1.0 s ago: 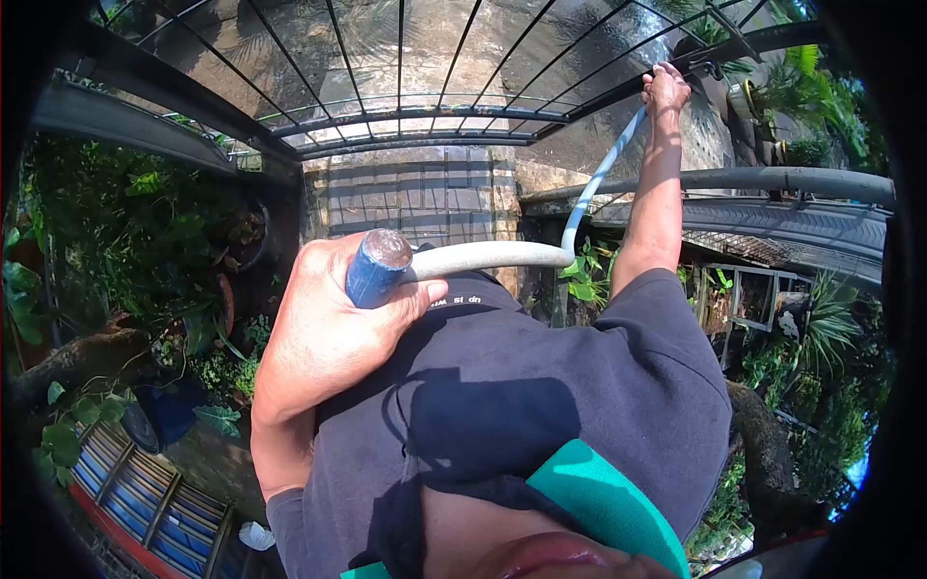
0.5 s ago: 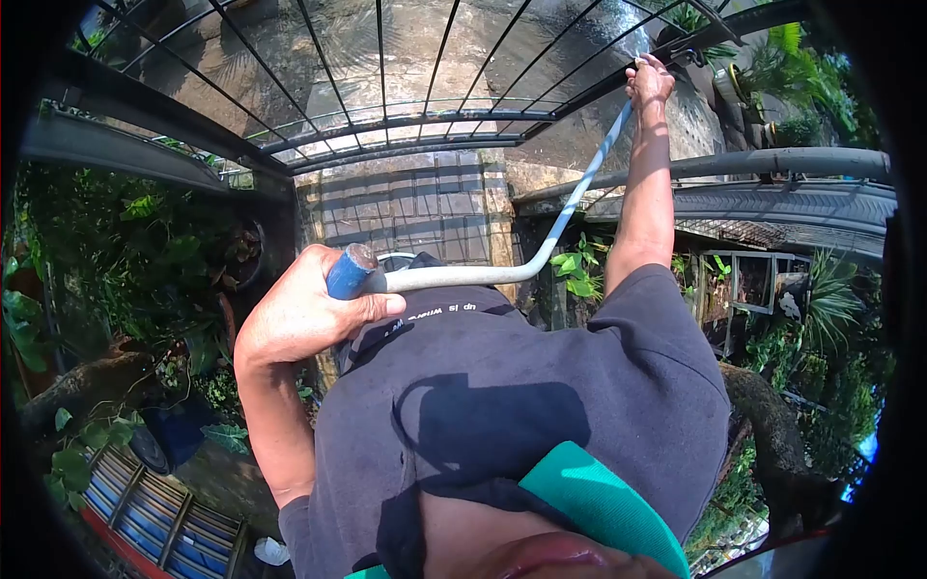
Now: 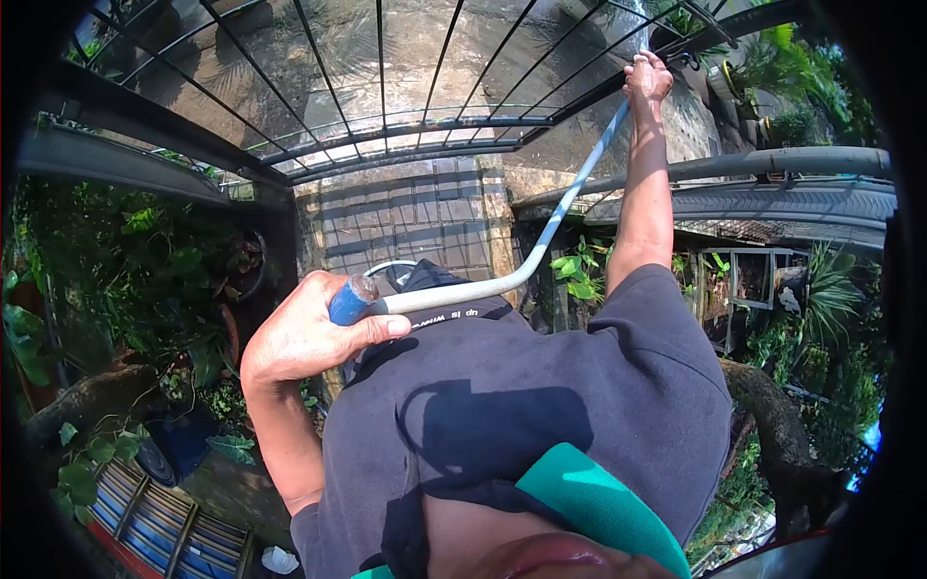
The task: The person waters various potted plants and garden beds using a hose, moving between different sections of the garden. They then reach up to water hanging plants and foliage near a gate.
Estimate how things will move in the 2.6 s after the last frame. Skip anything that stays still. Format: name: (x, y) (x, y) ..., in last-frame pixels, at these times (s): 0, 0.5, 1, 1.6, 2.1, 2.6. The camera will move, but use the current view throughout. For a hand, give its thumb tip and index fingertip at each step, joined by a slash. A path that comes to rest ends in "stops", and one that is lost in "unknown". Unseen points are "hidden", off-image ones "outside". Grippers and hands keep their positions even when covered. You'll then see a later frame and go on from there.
light blue and white garden hose: (523, 275) (473, 323) (407, 330) (339, 296) (398, 223) (408, 202)
blue-handled tool: (352, 300) (297, 340) (249, 480) (279, 487) (253, 410) (266, 369)
left hand: (410, 328)/(376, 335) (344, 350)/(340, 361) (287, 477)/(289, 470) (309, 470)/(309, 469) (302, 391)/(303, 389) (317, 346)/(314, 346)
right hand: (637, 55)/(639, 50) (373, 96)/(368, 92) outside outside outside outside

